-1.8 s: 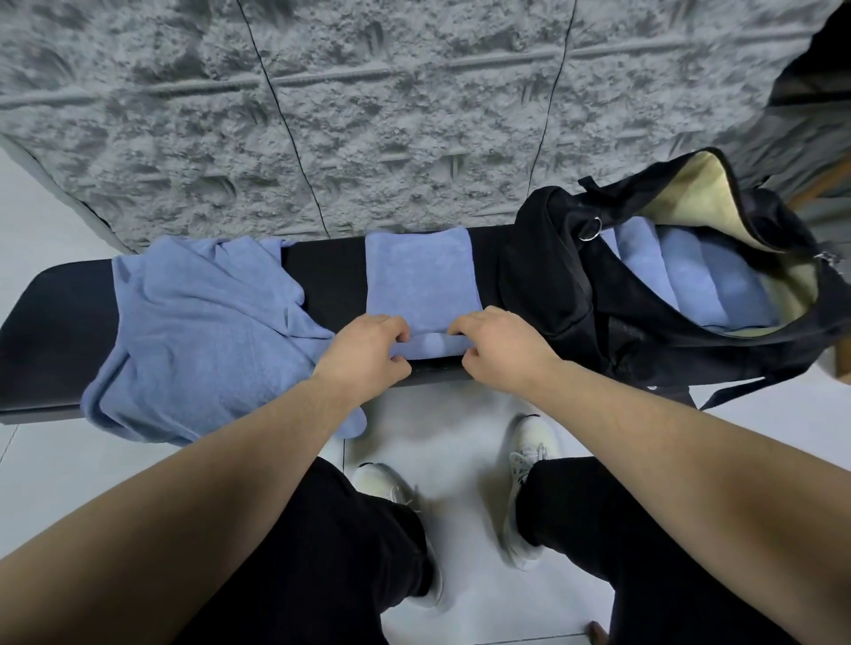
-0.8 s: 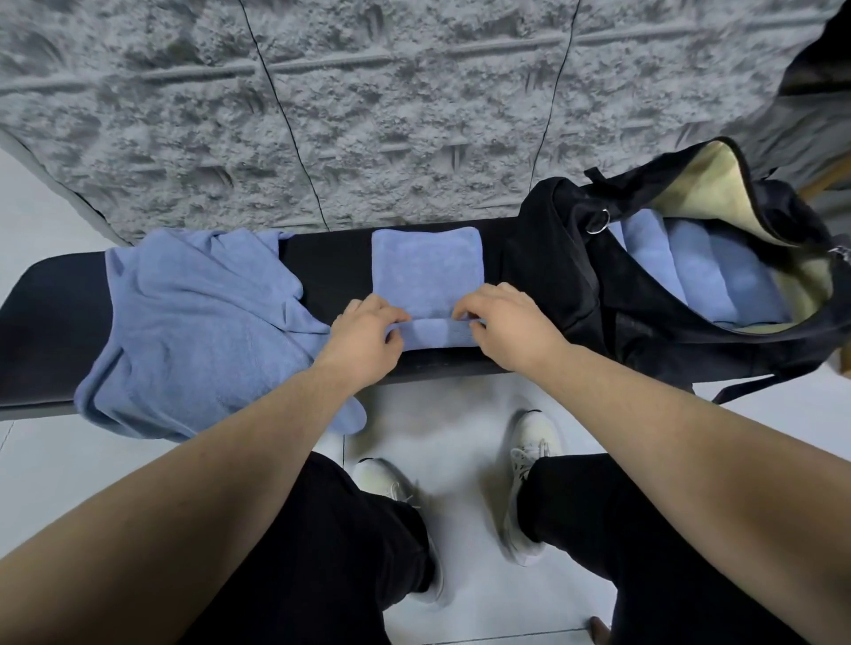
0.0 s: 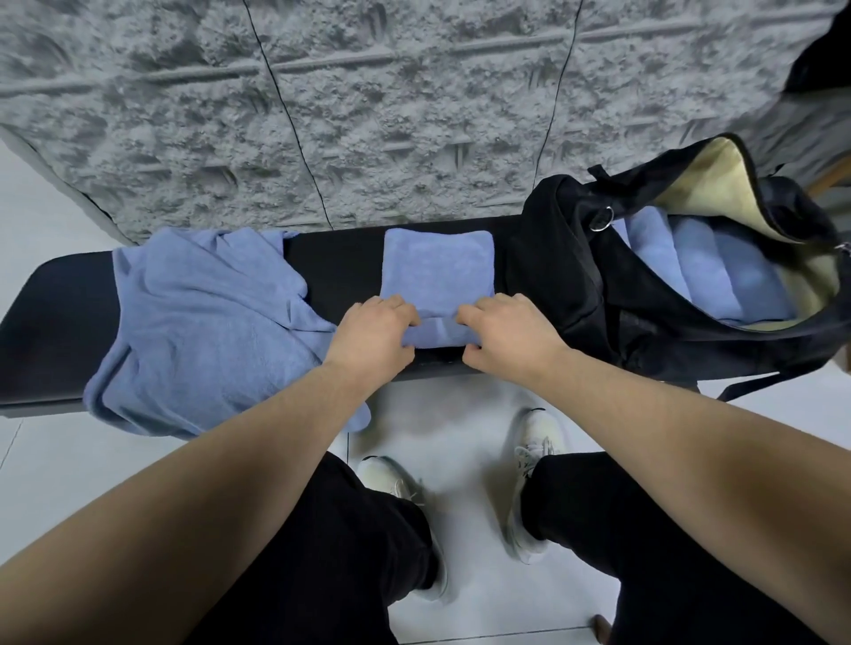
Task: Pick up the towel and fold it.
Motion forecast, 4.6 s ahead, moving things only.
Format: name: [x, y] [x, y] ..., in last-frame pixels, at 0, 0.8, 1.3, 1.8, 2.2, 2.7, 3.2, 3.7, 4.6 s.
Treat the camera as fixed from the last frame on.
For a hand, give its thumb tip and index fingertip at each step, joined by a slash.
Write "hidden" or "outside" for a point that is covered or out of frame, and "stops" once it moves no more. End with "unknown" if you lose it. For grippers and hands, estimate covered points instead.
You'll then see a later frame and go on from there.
blue towel: [437, 290] [440, 299] [440, 296] [439, 295] [440, 293] [448, 309] stops
left hand: [409, 334]/[415, 314] [407, 336]/[403, 353] [405, 318]/[408, 316] [398, 312]/[403, 322] [409, 332]/[409, 317] [423, 341]/[415, 327] [411, 329]/[418, 315] [413, 318]/[423, 303] [416, 341]/[430, 313]
right hand: [474, 338]/[467, 322] [472, 333]/[484, 341] [479, 317]/[471, 314] [478, 331]/[471, 326] [488, 328]/[472, 313] [488, 341]/[470, 319] [488, 328]/[477, 314] [470, 337]/[470, 314] [477, 328]/[464, 304]

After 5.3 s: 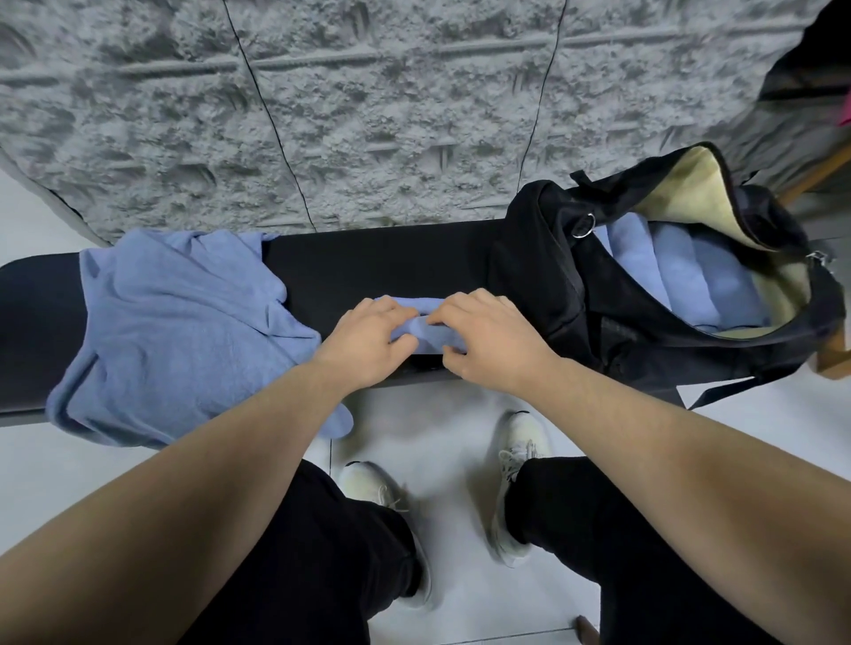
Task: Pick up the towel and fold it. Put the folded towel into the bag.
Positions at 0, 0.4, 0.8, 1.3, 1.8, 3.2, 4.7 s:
blue towel: [425, 324] [426, 325] [429, 328] [428, 337] [426, 331] [424, 305] [730, 284]
left hand: [407, 335]/[411, 330] [411, 343]/[413, 315] [403, 346]/[418, 313] [414, 342]/[422, 330] [414, 346]/[419, 307] [408, 297]/[402, 265] [687, 249]/[665, 231]
right hand: [451, 345]/[431, 319] [457, 338]/[434, 313] [459, 339]/[437, 312] [447, 350]/[431, 309] [446, 341]/[423, 315] [434, 333]/[438, 289] [708, 254]/[701, 262]

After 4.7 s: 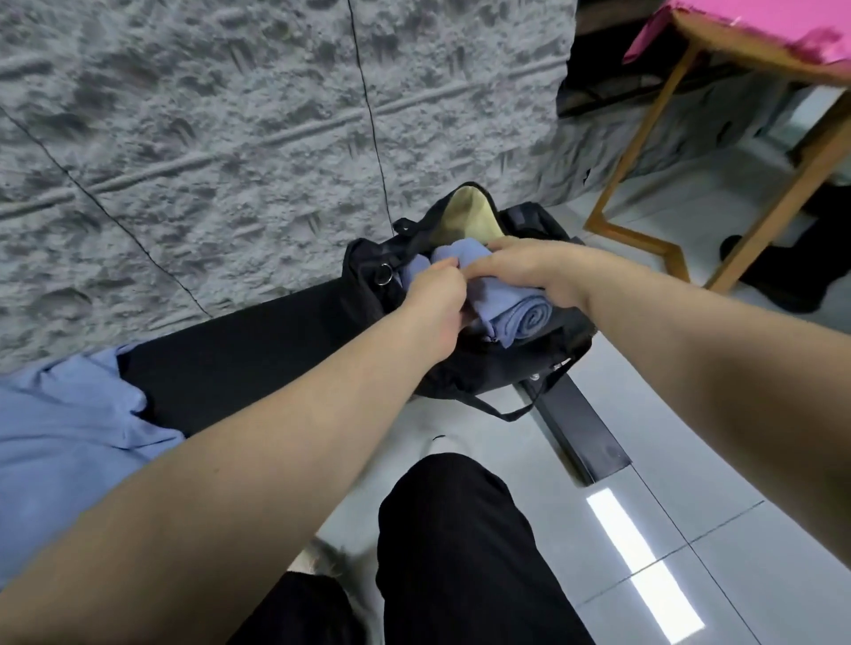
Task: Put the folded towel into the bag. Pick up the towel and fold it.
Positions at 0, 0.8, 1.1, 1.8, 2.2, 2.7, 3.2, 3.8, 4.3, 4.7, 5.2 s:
blue towel: [497, 295] [526, 250] [531, 247] [553, 262] [546, 271] [555, 280] [559, 282] [555, 288] [557, 265] stops
left hand: [457, 275]/[449, 262] [509, 280]/[509, 285] [527, 285]/[526, 279] [532, 281]/[532, 281] [531, 286]/[530, 286] [520, 289]/[524, 277] [537, 307]/[534, 284] [527, 304]/[528, 284] [448, 289]/[446, 293] [334, 356]/[340, 347] [171, 441]/[170, 404]
right hand: [461, 279]/[470, 283] [519, 250]/[558, 221] [521, 253]/[552, 219] [556, 273]/[552, 235] [544, 269]/[552, 239] [534, 252]/[536, 258] [552, 290]/[563, 283] [540, 274]/[564, 257] [459, 288]/[459, 281] [344, 331]/[343, 293] [199, 420]/[208, 397]

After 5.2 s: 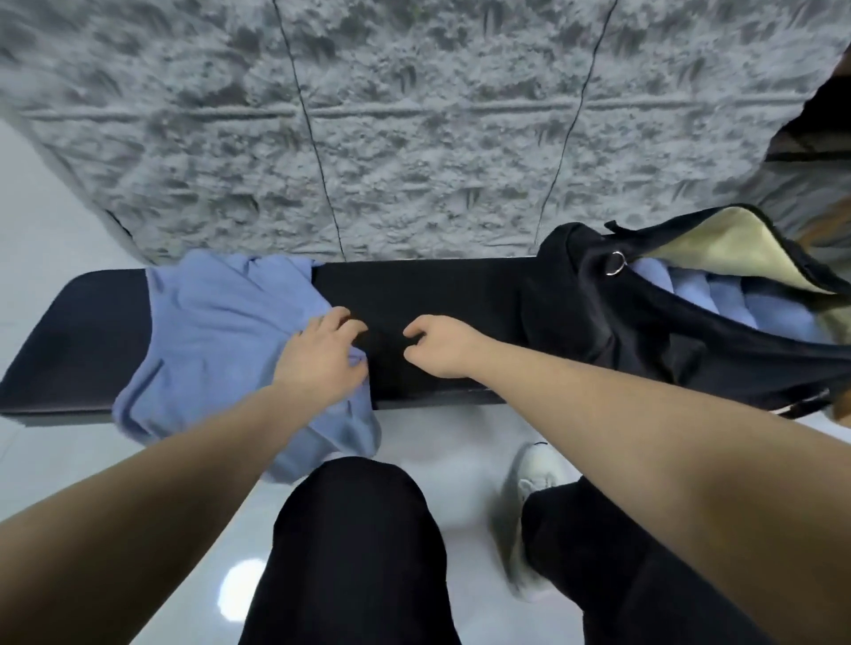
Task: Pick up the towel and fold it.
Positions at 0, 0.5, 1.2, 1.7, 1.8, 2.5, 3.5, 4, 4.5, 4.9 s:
blue towel: [250, 343] [240, 349] [315, 341] [388, 342] [400, 341] [423, 347] [412, 337] [414, 344] [437, 347] [472, 367]
left hand: [359, 361]/[361, 327] [302, 357]/[313, 356] [313, 353]/[304, 337] [337, 328]/[308, 323] [352, 331]/[345, 336] [375, 315]/[369, 293] [370, 261]/[371, 249] [366, 338]/[351, 339] [363, 316]/[362, 316] [396, 351]/[393, 318]
right hand: [405, 350]/[404, 332] [326, 356]/[339, 358] [420, 318]/[420, 305] [480, 316]/[478, 310] [469, 318]/[492, 322] [472, 334]/[491, 341] [460, 258]/[471, 246] [458, 363]/[465, 359] [509, 353]/[512, 354] [551, 369]/[546, 321]

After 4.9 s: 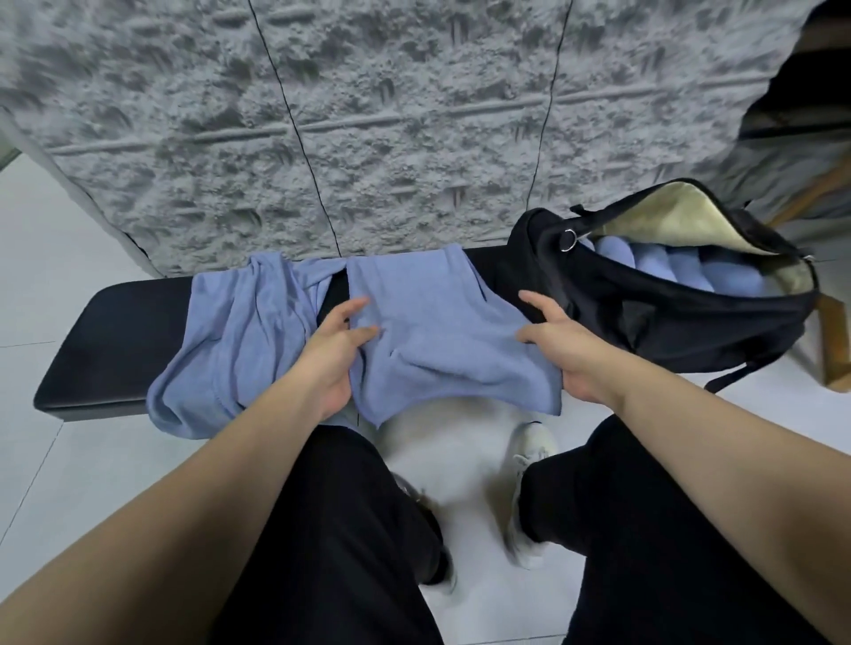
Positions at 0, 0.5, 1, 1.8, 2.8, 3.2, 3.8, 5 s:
blue towel: [439, 335] [437, 346] [439, 357] [447, 322] [460, 334] [454, 359] [440, 362] [445, 325]
left hand: [377, 329]/[373, 299] [374, 356]/[367, 334] [358, 364]/[374, 351] [423, 435]/[417, 343] [364, 373]/[367, 354] [355, 339]/[358, 356] [375, 385]/[363, 388] [351, 281]/[349, 304]
right hand: [517, 337]/[512, 296] [523, 368]/[507, 352] [552, 347]/[520, 342] [600, 302]/[586, 303] [587, 309]/[603, 347] [568, 321]/[586, 357] [568, 333]/[551, 346] [548, 265]/[541, 281]

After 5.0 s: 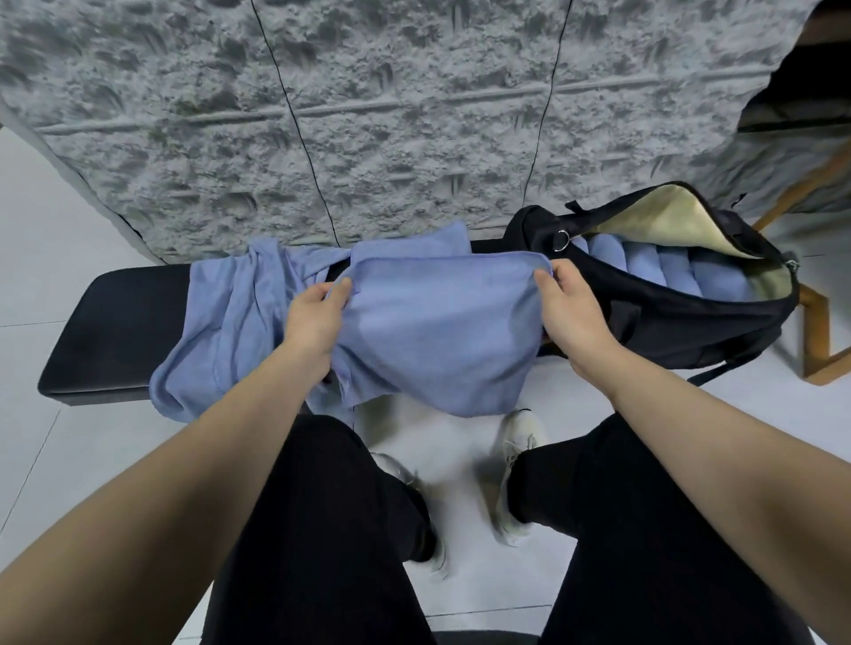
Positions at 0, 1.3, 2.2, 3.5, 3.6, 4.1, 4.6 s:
blue towel: [439, 323] [418, 315] [412, 299] [427, 311] [429, 314] [438, 313] [433, 302]
left hand: [349, 278]/[348, 301] [359, 233]/[356, 239] [362, 230]/[361, 220] [413, 244]/[433, 252] [417, 243]/[432, 254] [433, 268]/[438, 264] [400, 250]/[408, 239]
right hand: [539, 267]/[531, 283] [480, 221]/[478, 225] [441, 245]/[445, 238] [414, 284]/[417, 281] [415, 292]/[417, 289] [428, 243]/[428, 237] [465, 228]/[468, 229]

